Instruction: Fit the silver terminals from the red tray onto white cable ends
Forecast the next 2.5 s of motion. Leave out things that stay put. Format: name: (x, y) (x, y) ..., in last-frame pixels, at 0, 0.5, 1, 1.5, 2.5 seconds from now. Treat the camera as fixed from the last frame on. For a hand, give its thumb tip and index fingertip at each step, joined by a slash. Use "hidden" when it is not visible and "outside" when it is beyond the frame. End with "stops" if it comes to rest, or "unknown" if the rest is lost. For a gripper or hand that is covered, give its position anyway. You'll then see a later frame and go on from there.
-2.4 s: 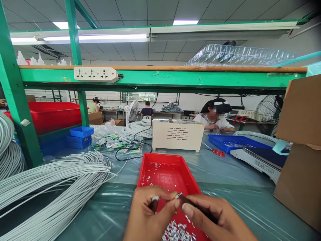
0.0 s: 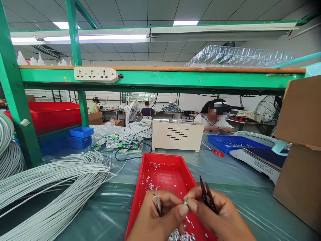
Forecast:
black thread snips: (207, 197) (205, 195) (204, 194) (209, 189) (208, 193)
single white cable: (184, 205) (184, 203) (189, 210) (185, 204) (183, 202)
left hand: (188, 205)/(185, 210) (187, 204)/(184, 212) (190, 203)/(199, 228) (192, 206)/(180, 210) (191, 206)/(180, 208)
right hand: (183, 197)/(186, 206) (183, 196)/(186, 201) (184, 193)/(183, 200) (195, 185)/(189, 186) (185, 193)/(180, 196)

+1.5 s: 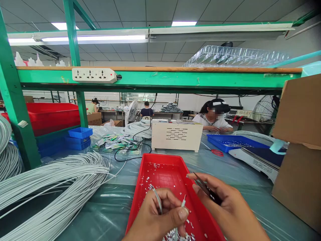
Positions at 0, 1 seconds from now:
right hand: (193, 185)/(187, 186) (183, 193)/(178, 197)

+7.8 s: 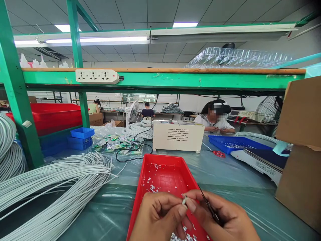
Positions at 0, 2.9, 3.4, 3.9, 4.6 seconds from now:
single white cable: (184, 202) (179, 205) (183, 203) (190, 211) (181, 211)
left hand: (191, 204)/(195, 211) (178, 205)/(180, 216) (185, 204)/(189, 213) (189, 205)/outside (184, 195)/(203, 218)

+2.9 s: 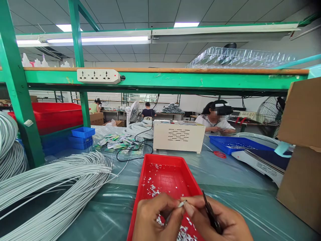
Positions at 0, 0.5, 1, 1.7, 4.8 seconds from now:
black thread snips: hidden hidden (210, 202) (212, 196) hidden
single white cable: (181, 205) (184, 203) (191, 211) (182, 211) hidden
left hand: (179, 205)/(181, 216) (186, 205)/(190, 213) (190, 205)/outside (186, 195)/(204, 218) unknown

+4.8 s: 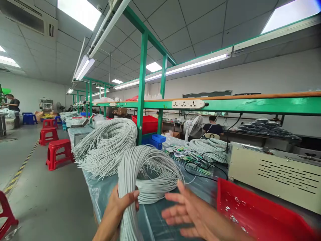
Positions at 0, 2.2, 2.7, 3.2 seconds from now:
long bundle of white cables: (128, 175) (269, 66) (189, 191) (184, 185)
left hand: (140, 188)/(136, 191) (147, 111)/(161, 109) unknown

